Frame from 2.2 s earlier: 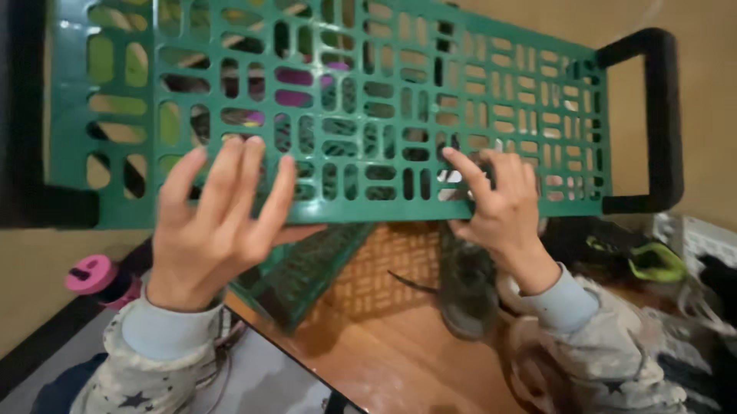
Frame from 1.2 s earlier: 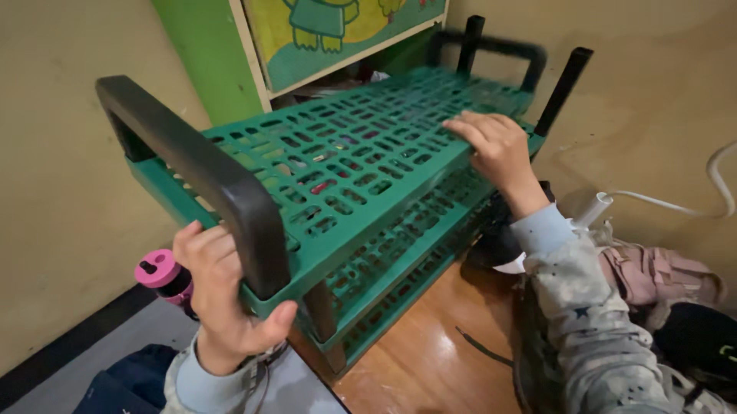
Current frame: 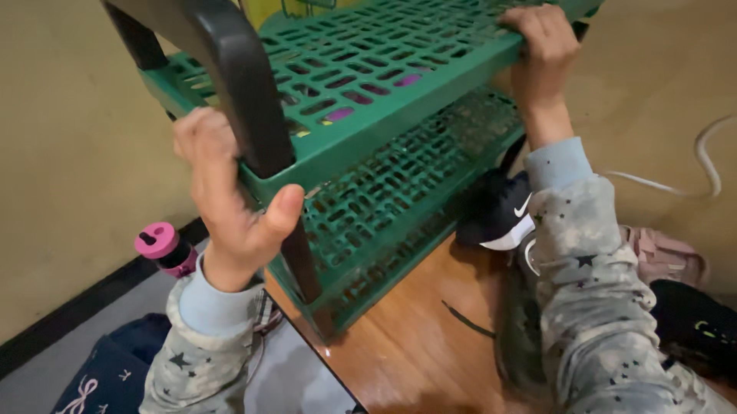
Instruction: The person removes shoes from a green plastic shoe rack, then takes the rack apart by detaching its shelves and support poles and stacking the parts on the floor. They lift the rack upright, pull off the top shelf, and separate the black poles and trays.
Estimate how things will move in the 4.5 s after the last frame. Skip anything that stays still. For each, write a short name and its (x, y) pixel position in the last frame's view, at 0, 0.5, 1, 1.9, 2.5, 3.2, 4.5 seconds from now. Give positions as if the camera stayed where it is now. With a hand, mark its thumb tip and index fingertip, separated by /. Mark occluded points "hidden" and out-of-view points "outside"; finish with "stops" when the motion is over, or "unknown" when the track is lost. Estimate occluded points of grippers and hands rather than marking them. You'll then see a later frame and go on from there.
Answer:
green perforated shelf with black handles: (368, 69) (372, 37) (375, 39) (352, 42) (344, 42) (400, 51) (466, 49)
left hand: (306, 190)/(266, 138) (271, 183)/(257, 146) (272, 169)/(260, 142) (180, 170)/(198, 141) (244, 119)/(208, 81) (402, 194)/(421, 164) outside
right hand: (520, 34)/(507, 23) (507, 52)/(494, 39) (509, 63)/(490, 45) (260, 226)/(286, 152) (303, 218)/(324, 133) (521, 56)/(510, 48) (537, 94)/(534, 31)

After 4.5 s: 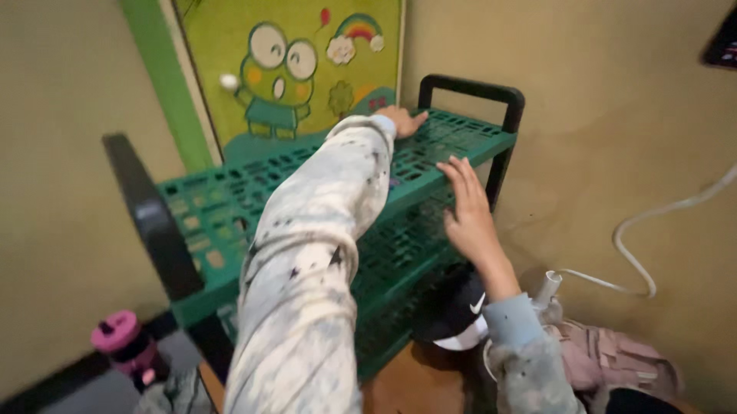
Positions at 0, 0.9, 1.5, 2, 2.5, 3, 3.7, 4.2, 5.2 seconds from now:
green perforated shelf with black handles: (386, 178) (400, 244) (400, 244) (400, 244) (400, 244) (400, 244) hidden hidden hidden
black sneaker with white laces: hidden outside outside outside outside (574, 400) outside stops
left hand: (423, 120)/(401, 124) (478, 406)/(476, 370) outside outside outside outside outside outside outside
right hand: (455, 212)/(442, 165) (487, 343)/(475, 310) outside outside outside (551, 373)/(525, 336) outside outside outside

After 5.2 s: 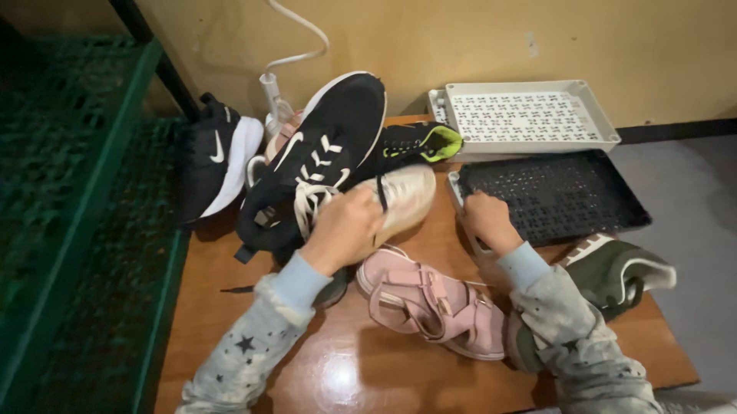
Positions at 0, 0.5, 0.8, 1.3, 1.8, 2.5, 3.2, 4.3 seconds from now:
white sneaker with tan sole: (389, 207) (267, 122) (262, 121) (261, 137) stops
pink strap sandal: (435, 305) (435, 305) (435, 305) (448, 301) (444, 318) (224, 58) (214, 65) (214, 65)
black perforated tray: (553, 198) (521, 197) (525, 196) (532, 196) (534, 201) (538, 208) (485, 221) (556, 209)
white perforated tray: (466, 219) (466, 219) (466, 219) (466, 219) (466, 219) (466, 219) (466, 219) (468, 240)
left hand: (385, 218)/(374, 218) (240, 130)/(219, 141) (210, 120)/(183, 102) (411, 288)/(437, 269) (427, 324)/(438, 303) (146, 35)/(146, 29) (240, 132)/(227, 113) (441, 303)/(439, 282)
right hand: (462, 208)/(471, 209) (425, 222)/(434, 223) (435, 243)/(434, 217) (449, 254)/(447, 226) (467, 211)/(463, 206) (447, 225)/(445, 215) (417, 285)/(409, 279) (536, 282)/(519, 270)

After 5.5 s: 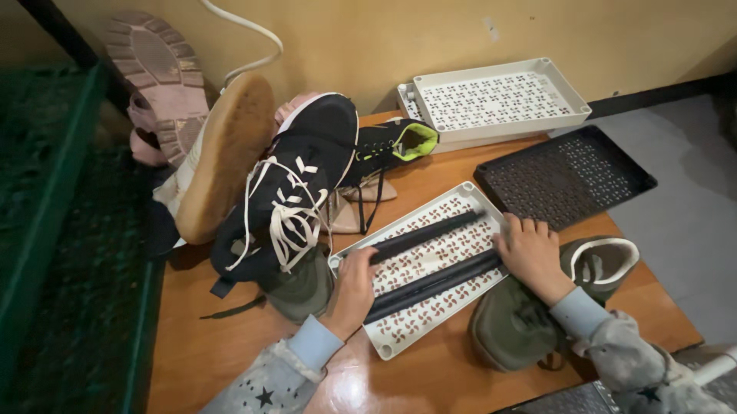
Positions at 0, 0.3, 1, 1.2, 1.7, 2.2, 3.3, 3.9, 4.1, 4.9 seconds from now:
black plastic pole: (424, 235) (371, 234) (422, 133) (439, 126) (443, 108) (505, 122) (482, 117) stops
black plastic pole: (427, 230) (427, 230) (427, 230) (427, 230) (427, 230) (427, 230) (411, 247) (298, 272) (260, 265) (277, 217)
left hand: (374, 267)/(374, 249) (377, 259)/(374, 263) (461, 156)/(461, 159) (471, 136)/(471, 158) (468, 130)/(468, 149) (495, 141)/(486, 161) (372, 268)/(370, 251) (339, 270)/(340, 257) (330, 270)/(325, 273) (320, 240)/(320, 250)
right hand: (498, 236)/(509, 214) (500, 235)/(500, 206) (502, 231)/(504, 205) (501, 231)/(504, 205) (496, 233)/(503, 204) (476, 234)/(459, 211) (475, 248)/(462, 228) (350, 255)/(342, 240) (358, 252)/(355, 245) (362, 247)/(357, 236)

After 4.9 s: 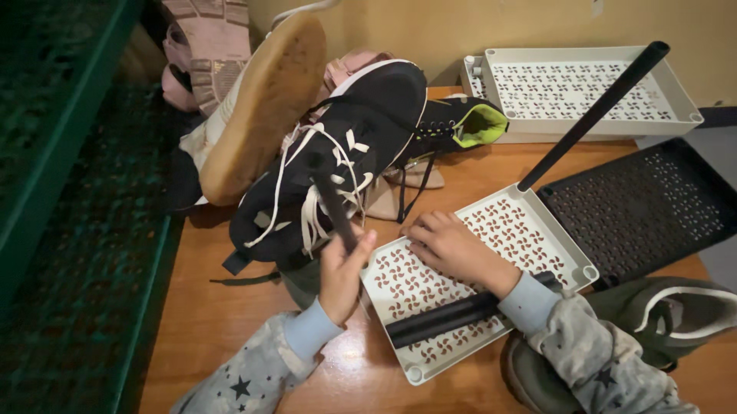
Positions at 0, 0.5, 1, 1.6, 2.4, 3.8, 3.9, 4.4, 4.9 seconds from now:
white perforated tray: (474, 282) (477, 277) (469, 275) (472, 273) (468, 274) (470, 278) (467, 277) (467, 276) (456, 281)
black plastic pole: (336, 216) (342, 195) (366, 211) (364, 208) (360, 220) stops
black plastic pole: (466, 307) (466, 307) (466, 307) (480, 292) (595, 191) (725, 227) (718, 227) (700, 233) (720, 247)
black plastic pole: (471, 317) (471, 317) (471, 317) (483, 304) (586, 204) (462, 236) (462, 236) (462, 236) (457, 253)
left hand: (369, 238)/(366, 249) (375, 230)/(372, 247) (382, 248)/(381, 249) (389, 243)/(371, 245) (427, 300)/(425, 290) (424, 303)/(429, 290) (423, 303)/(428, 291) (412, 294)/(418, 283) (415, 295)/(415, 272)
right hand: (411, 251)/(407, 236) (411, 250)/(401, 229) (414, 250)/(400, 226) (466, 314)/(443, 289) (556, 227)/(570, 203) (669, 213)/(658, 212) (666, 213)/(654, 214) (634, 224)/(622, 223) (549, 275)/(581, 232)

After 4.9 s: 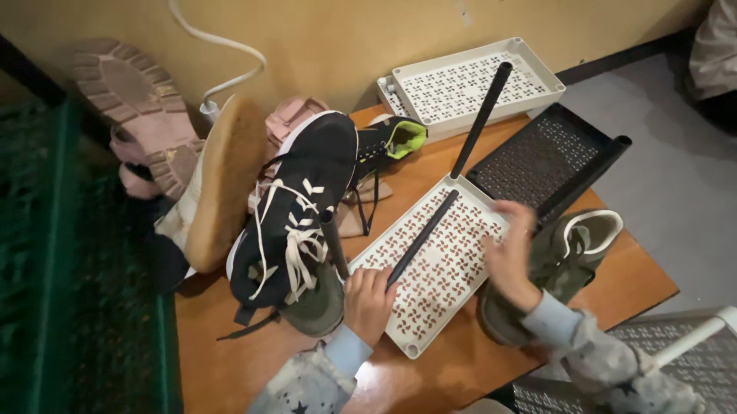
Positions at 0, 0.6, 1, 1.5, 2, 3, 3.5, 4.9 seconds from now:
black perforated tray: (544, 163) (544, 163) (544, 163) (544, 163) (544, 163) (544, 163) (544, 163) (567, 143)
black plastic pole: (419, 241) (489, 250) (454, 289) (386, 352) (453, 283) (445, 344) (435, 328) (437, 338)
left hand: (396, 285)/(390, 267) (375, 278)/(375, 267) (385, 277)/(387, 272) (390, 279)/(391, 274) (392, 283)/(394, 277) (396, 287)/(398, 281) (394, 296)/(397, 290) (406, 294)/(404, 292)
right hand: (491, 238)/(501, 200) (449, 258)/(472, 282) (411, 305)/(437, 324) (377, 382)/(400, 385) (408, 311)/(437, 329) (402, 356)/(405, 354) (405, 362)/(403, 344) (516, 133)/(518, 107)

